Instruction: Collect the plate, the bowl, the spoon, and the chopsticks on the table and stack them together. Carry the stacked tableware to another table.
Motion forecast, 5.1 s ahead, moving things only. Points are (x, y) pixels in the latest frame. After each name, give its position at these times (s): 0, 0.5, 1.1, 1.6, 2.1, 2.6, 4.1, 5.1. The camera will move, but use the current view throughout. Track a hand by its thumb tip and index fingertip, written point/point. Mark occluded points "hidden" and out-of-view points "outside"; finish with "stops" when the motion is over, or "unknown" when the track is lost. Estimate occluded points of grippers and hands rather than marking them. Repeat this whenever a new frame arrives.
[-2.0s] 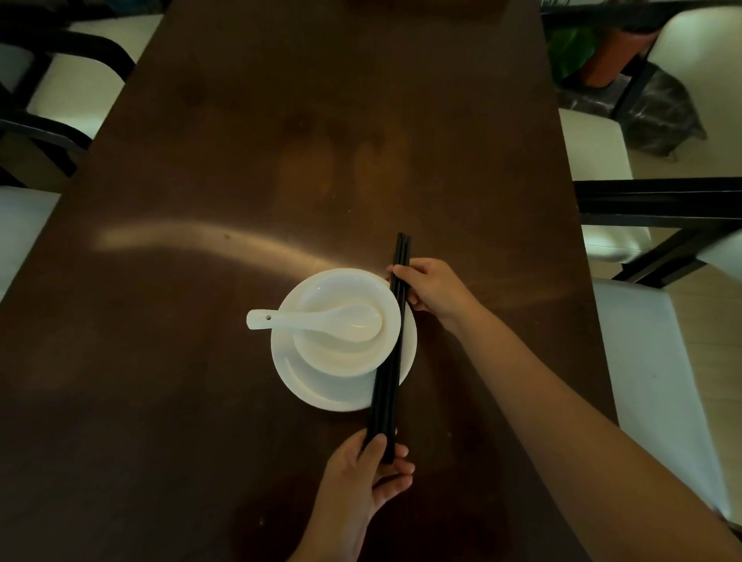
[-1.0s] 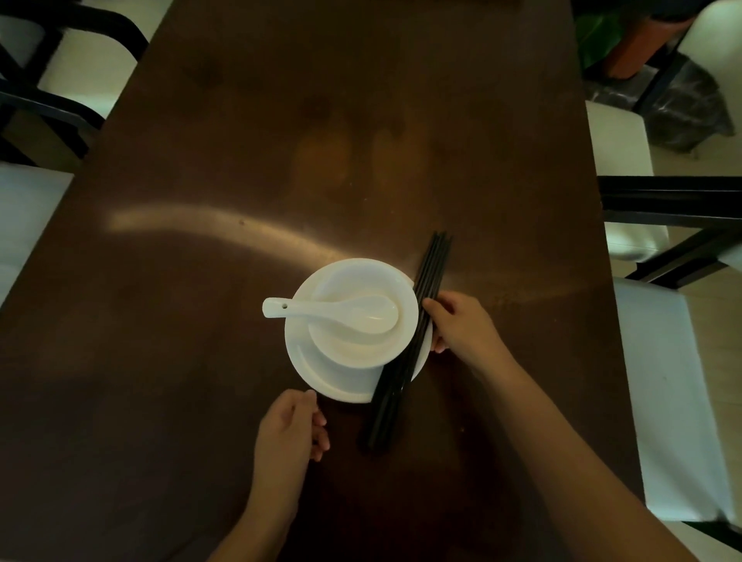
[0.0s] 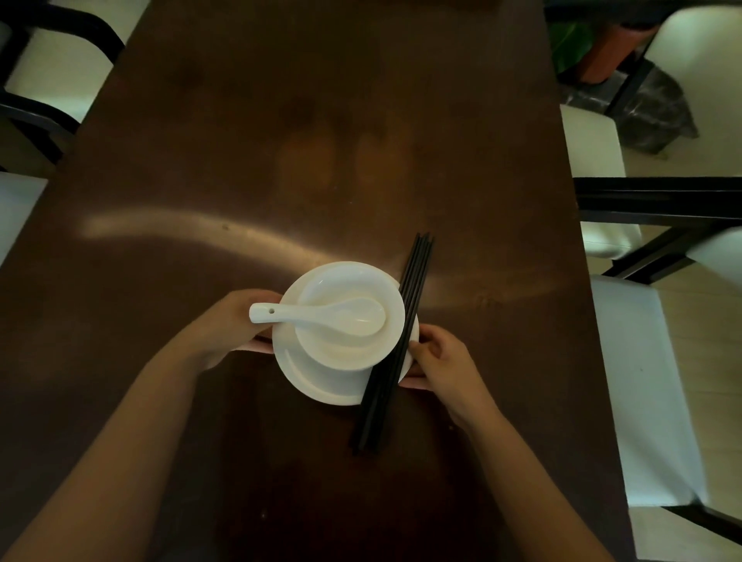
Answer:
bundle of black chopsticks: (398, 340) (427, 338) (576, 407) outside hidden hidden hidden hidden
stack of white plates: (345, 337) (373, 335) (508, 386) outside hidden hidden hidden hidden
stack of white bowls: (350, 315) (381, 312) (531, 350) outside hidden hidden hidden hidden
stack of white soup spoons: (322, 314) (353, 312) (486, 332) outside hidden hidden hidden hidden
left hand: (291, 312)/(302, 312) (318, 308)/(331, 301) (417, 321)/(433, 316) outside unknown
right hand: (407, 337)/(403, 324) (437, 334)/(435, 322) (612, 405)/(603, 388) outside unknown

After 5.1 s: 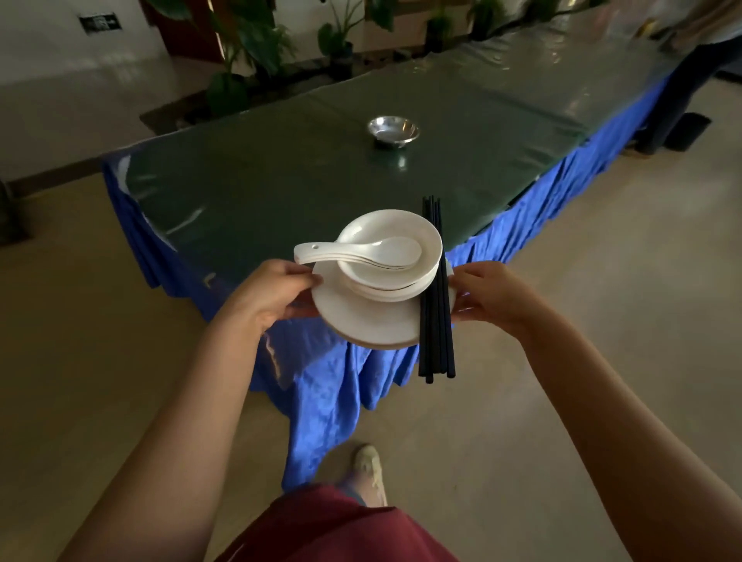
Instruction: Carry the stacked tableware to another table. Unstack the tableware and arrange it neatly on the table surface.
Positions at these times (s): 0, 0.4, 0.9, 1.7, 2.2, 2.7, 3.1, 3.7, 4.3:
bundle of black chopsticks: (435, 289) (440, 190) (418, 143) (363, 143) (356, 153) stops
stack of white plates: (381, 294) (402, 192) (395, 147) (348, 150) (341, 158) stops
stack of white bowls: (388, 254) (403, 166) (385, 135) (341, 145) (336, 153) stops
stack of white soup spoons: (362, 253) (382, 167) (370, 140) (332, 151) (327, 160) (326, 161) (330, 148) (321, 143) (282, 174)
left hand: (320, 280)/(326, 277) (348, 192)/(355, 185) (353, 158)/(354, 151) (323, 157)/(322, 156) (318, 168)/(320, 166) (314, 167)/(311, 169) (317, 147)/(321, 155) (307, 148)/(313, 149) (282, 189)/(284, 187)
right hand: (448, 283)/(444, 292) (449, 189)/(443, 196) (418, 142)/(415, 144) (363, 148)/(358, 150) (357, 156)/(352, 160) (357, 156)/(352, 160) (347, 137)/(346, 141) (347, 140)/(341, 142) (344, 139)/(339, 144)

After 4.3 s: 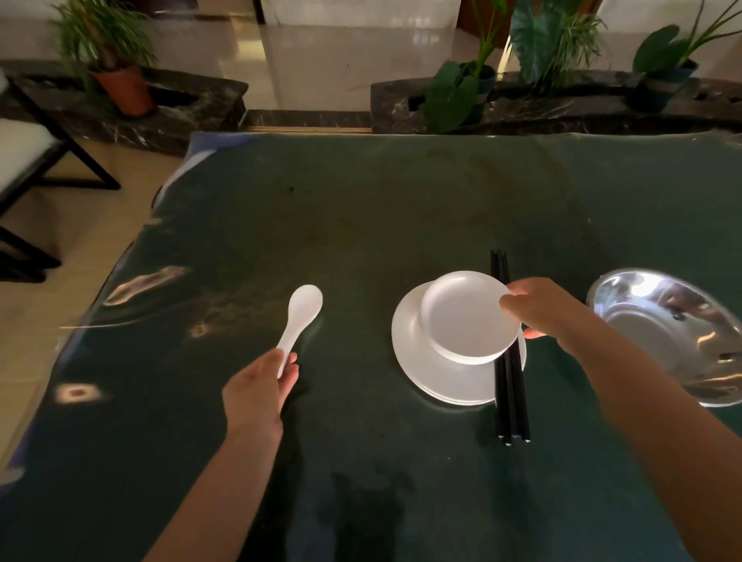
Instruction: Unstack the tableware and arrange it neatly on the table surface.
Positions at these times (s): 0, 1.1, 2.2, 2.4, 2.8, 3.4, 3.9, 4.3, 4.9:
bundle of black chopsticks: (508, 348) (508, 348) (508, 348) (508, 348) (508, 348) (508, 348) (505, 346) (498, 349) (465, 344)
stack of white bowls: (470, 316) (469, 316) (469, 317) (463, 316) (364, 298) (327, 316) stops
stack of white soup spoons: (293, 330) (266, 329) stops
left hand: (283, 352)/(287, 352) (247, 358)/(245, 362) (417, 305)/(420, 320) (413, 308)/(417, 316) (313, 297)/(317, 301) (266, 310)/(266, 313) (528, 358)/(498, 378) (508, 360)/(491, 375) (467, 360)/(468, 353)
right hand: (504, 302)/(493, 296) (497, 309)/(488, 299) (501, 308)/(500, 308) (496, 308)/(497, 306) (395, 291)/(398, 290) (377, 292)/(381, 292) (488, 317)/(517, 328) (483, 329)/(511, 328) (459, 322)/(465, 327)

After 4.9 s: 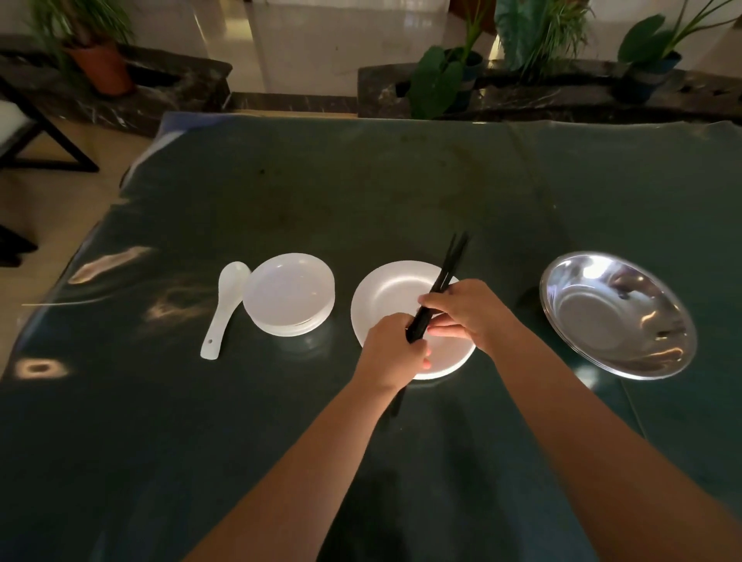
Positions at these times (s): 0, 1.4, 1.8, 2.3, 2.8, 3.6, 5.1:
bundle of black chopsticks: (422, 321) (156, 302) (156, 300) (157, 310) stops
stack of white plates: (415, 320) (415, 320) (415, 320) (415, 320) (415, 320) (418, 320) (445, 302)
left hand: (422, 336)/(424, 330) (150, 360)/(132, 326) (154, 367)/(151, 327) (194, 305)/(207, 290) (376, 327)/(355, 297) (368, 323)/(374, 313) (357, 330)/(364, 330)
right hand: (417, 300)/(422, 305) (162, 278)/(169, 280) (158, 275)/(177, 256) (242, 242)/(246, 236) (461, 323)/(466, 282) (468, 328)/(462, 307) (494, 335)/(499, 321)

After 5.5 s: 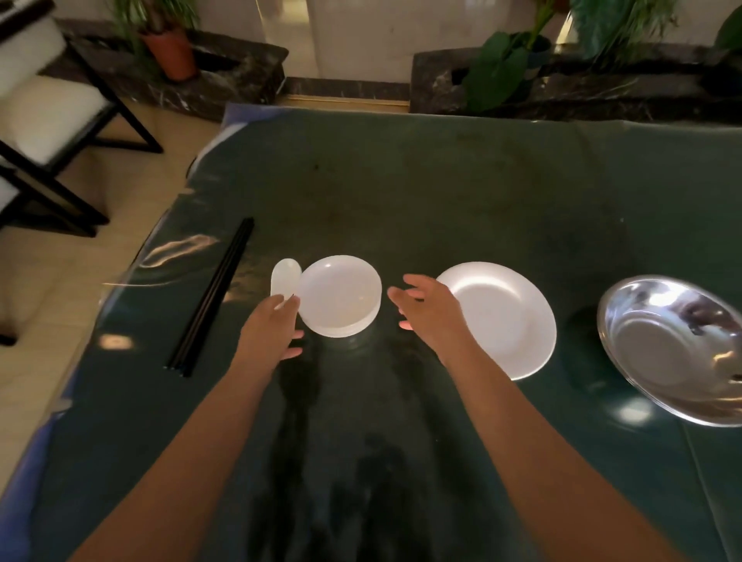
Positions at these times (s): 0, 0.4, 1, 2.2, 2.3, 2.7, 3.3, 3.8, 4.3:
bundle of black chopsticks: (213, 298) (213, 298) (213, 298) (213, 298) (213, 298) (213, 298) (215, 289) (228, 280) (229, 278)
stack of white bowls: (339, 295) (339, 294) (367, 282) (350, 282) stops
stack of white soup spoons: (281, 295) (281, 295) (281, 295) (280, 297) (282, 291) (283, 278) stops
left hand: (294, 297)/(291, 297) (296, 300)/(303, 296) (324, 285)/(331, 284) (266, 358)/(269, 327) (270, 352)/(273, 323) (273, 326)/(272, 295) (201, 346)/(193, 319) (223, 329)/(208, 297) (223, 347)/(222, 315)
right hand: (387, 288)/(400, 278) (376, 294)/(380, 288) (402, 283)/(405, 278) (291, 255)/(279, 254) (292, 251)/(280, 250) (290, 242)/(286, 232) (217, 254)/(229, 240) (232, 245)/(244, 221) (225, 280)/(238, 242)

